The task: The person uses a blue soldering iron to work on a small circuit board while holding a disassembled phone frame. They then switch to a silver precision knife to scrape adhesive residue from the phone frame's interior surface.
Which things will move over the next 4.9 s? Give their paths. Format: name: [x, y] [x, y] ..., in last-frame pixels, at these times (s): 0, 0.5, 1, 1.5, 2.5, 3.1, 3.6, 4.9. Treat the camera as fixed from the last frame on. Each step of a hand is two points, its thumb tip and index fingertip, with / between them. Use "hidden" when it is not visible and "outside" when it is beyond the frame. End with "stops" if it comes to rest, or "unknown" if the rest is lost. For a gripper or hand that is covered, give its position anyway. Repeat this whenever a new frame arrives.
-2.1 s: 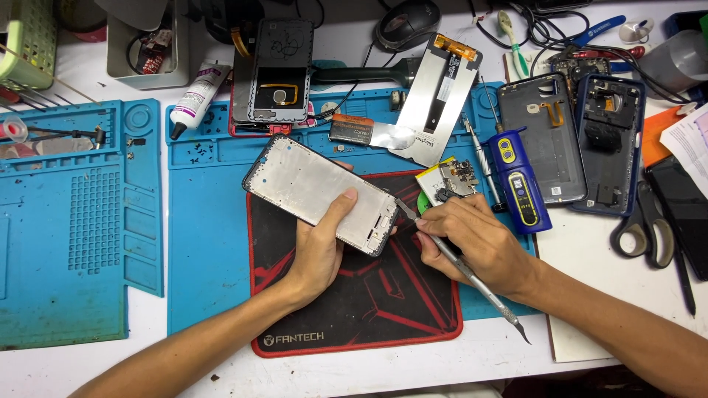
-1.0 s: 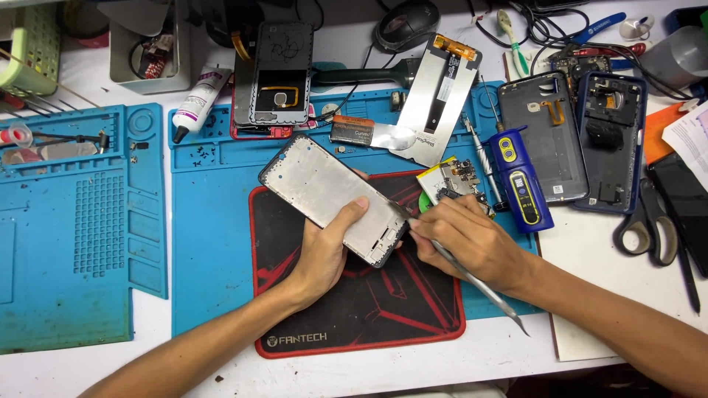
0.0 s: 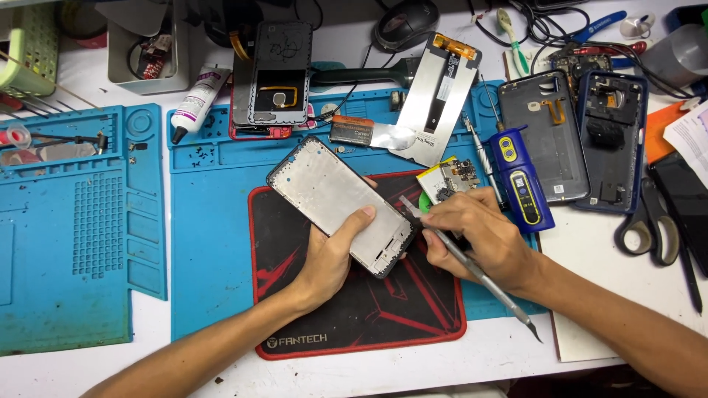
silver phone frame with black rim: [342, 207] [340, 204] [341, 206] [348, 208] [357, 214] [356, 212] [350, 209] [354, 214]
left hand: [376, 201]/[379, 193] [380, 200]/[380, 194] [384, 204]/[383, 191] [384, 209]/[385, 205] [396, 219]/[396, 216] [392, 223]/[390, 220] [388, 212]/[388, 208] [388, 217]/[389, 205]
right hand: [424, 228]/[425, 224] [422, 233]/[425, 235] [420, 237]/[428, 248] [414, 231]/[419, 236] [414, 224]/[418, 233] [410, 221]/[415, 231] [427, 222]/[430, 219] [415, 233]/[424, 241]

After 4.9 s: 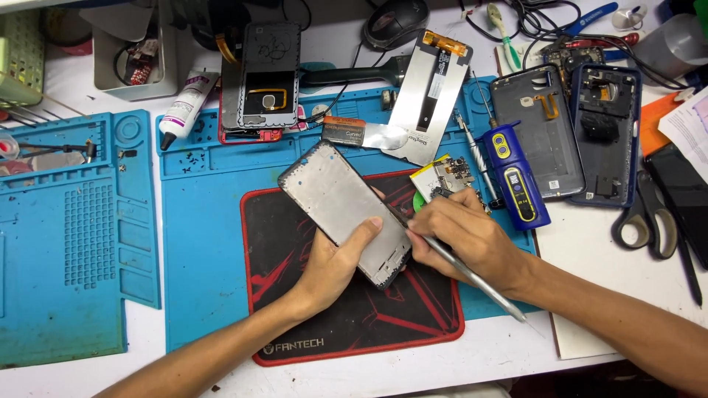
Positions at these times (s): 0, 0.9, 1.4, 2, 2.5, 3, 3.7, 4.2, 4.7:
silver phone frame with black rim: [345, 214] [351, 217] [350, 217] [359, 223] [349, 217] [342, 217] [347, 221] [353, 225] [357, 229]
left hand: [379, 216]/[381, 204] [390, 231]/[387, 221] [392, 221]/[392, 216] [395, 233]/[396, 226] [391, 222]/[390, 211] [364, 201]/[370, 193] [372, 207]/[379, 204] [378, 223]/[385, 225] [381, 230]/[390, 231]
right hand: [408, 232]/[417, 239] [406, 220]/[411, 225] [411, 233]/[420, 242] [409, 225]/[415, 230] [410, 232]/[417, 241] [414, 231]/[419, 238] [411, 231]/[417, 244] [403, 226]/[402, 234] [398, 230]/[408, 239]

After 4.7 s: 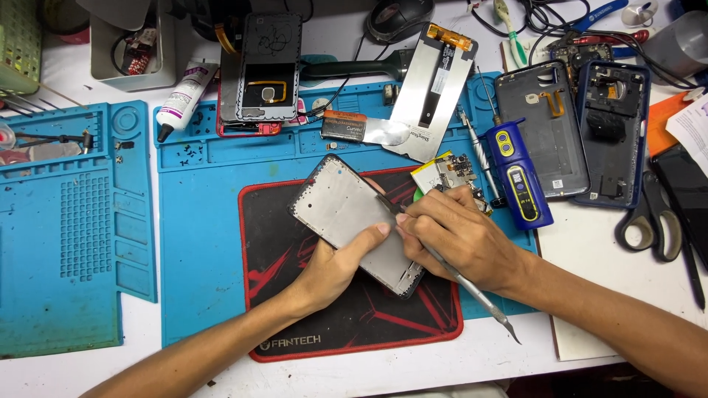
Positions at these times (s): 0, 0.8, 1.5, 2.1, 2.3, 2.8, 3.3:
silver precision knife: [452, 271] [456, 279] [451, 272] [480, 257] [484, 255] [480, 262] [480, 263]
left hand: [382, 227]/[391, 228] [381, 224]/[387, 227] [389, 226]/[395, 227] [380, 223]/[384, 223] [377, 213]/[379, 213] [374, 209]/[381, 197] [374, 211]/[375, 211]
right hand: [399, 228]/[409, 237] [403, 240]/[423, 253] [400, 232]/[425, 246] [432, 212]/[428, 210] [430, 223]/[429, 207] [417, 229]/[422, 225] [416, 228]/[418, 224]

